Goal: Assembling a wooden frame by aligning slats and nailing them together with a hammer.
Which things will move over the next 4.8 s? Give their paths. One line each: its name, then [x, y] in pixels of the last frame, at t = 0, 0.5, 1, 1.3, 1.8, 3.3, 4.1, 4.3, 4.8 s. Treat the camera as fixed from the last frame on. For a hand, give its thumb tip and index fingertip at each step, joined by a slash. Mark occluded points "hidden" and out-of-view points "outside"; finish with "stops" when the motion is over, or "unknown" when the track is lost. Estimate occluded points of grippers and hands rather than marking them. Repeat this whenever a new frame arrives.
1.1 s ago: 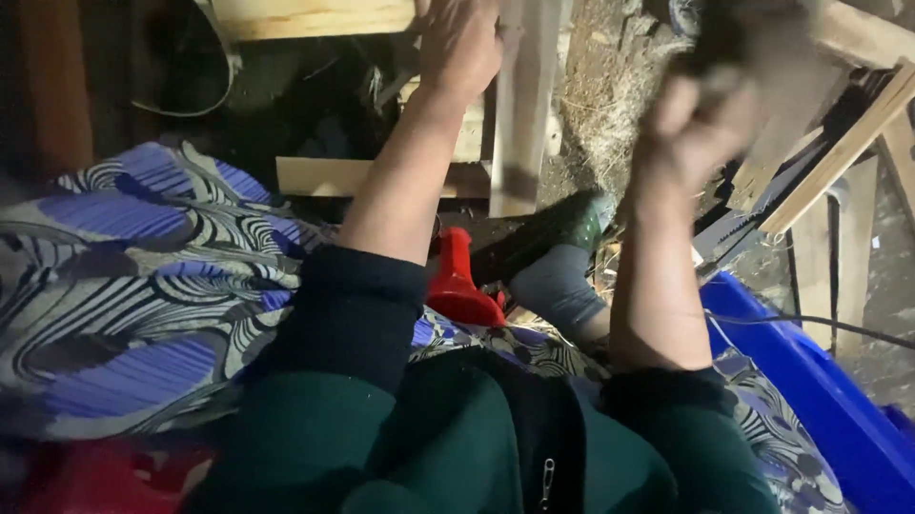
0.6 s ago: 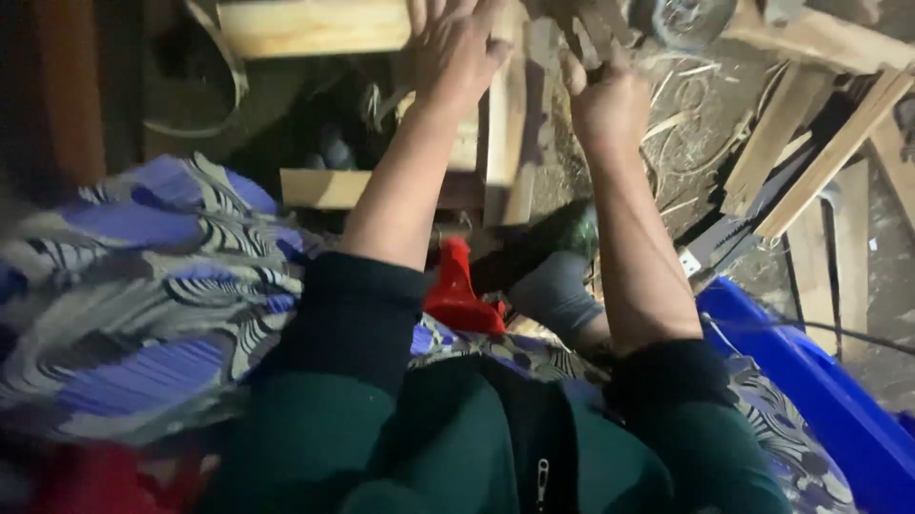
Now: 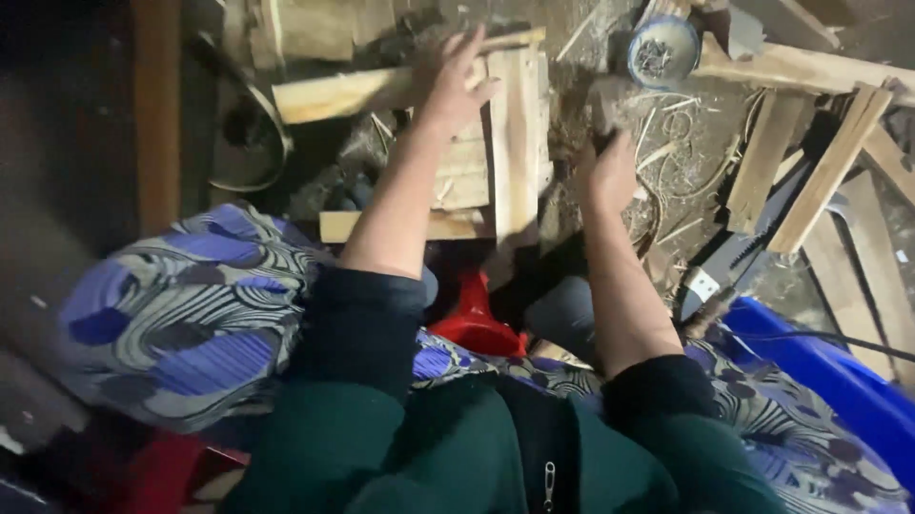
hammer: [608, 126] [593, 172] stops
left hand: [498, 83]/[481, 20] [394, 291]/[429, 192] [336, 204]/[316, 117] [373, 211]/[358, 123] [495, 254]/[507, 167] [379, 211]/[372, 124] [411, 196]/[395, 190] [421, 129]/[417, 136] [475, 98]/[477, 86]
right hand: [590, 142]/[609, 138] [489, 148]/[538, 103] [483, 160]/[530, 105] [517, 165]/[542, 144] [641, 78]/[636, 75] [616, 61]/[618, 51] [506, 72]/[508, 76] [527, 68]/[526, 73] [506, 83]/[508, 81]

